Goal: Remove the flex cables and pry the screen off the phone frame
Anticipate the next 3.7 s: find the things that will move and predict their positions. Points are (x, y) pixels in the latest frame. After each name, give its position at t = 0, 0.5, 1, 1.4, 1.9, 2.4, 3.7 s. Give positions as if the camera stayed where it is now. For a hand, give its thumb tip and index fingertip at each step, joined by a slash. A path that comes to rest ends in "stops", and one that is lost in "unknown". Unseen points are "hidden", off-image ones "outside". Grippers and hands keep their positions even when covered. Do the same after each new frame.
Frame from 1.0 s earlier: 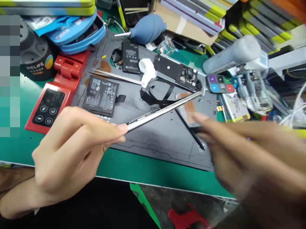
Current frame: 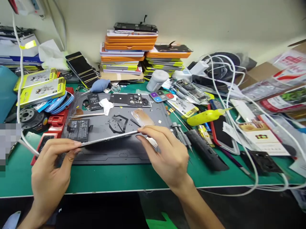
phone frame with screen: (109, 139) (117, 137) (116, 136) (120, 135) (118, 136) (120, 134) (123, 158)
thin black pry stick: (137, 124) (137, 124) (137, 124) (148, 140) (162, 129) (157, 123) hidden
looped black adhesive strip: (118, 123) (118, 123) (118, 123) (118, 123) (118, 123) (118, 123) (128, 143)
left hand: (77, 149)/(78, 147) (82, 146)/(94, 136) (85, 141)/(101, 133) (83, 146)/(101, 135) (85, 148)/(92, 138) (85, 148)/(98, 133) (78, 167)/(101, 160)
right hand: (142, 135)/(139, 131) (145, 135)/(142, 135) (158, 139)/(158, 133) (157, 145)/(156, 141) (170, 139)/(171, 137) (153, 139)/(157, 139) (143, 129)/(144, 130)

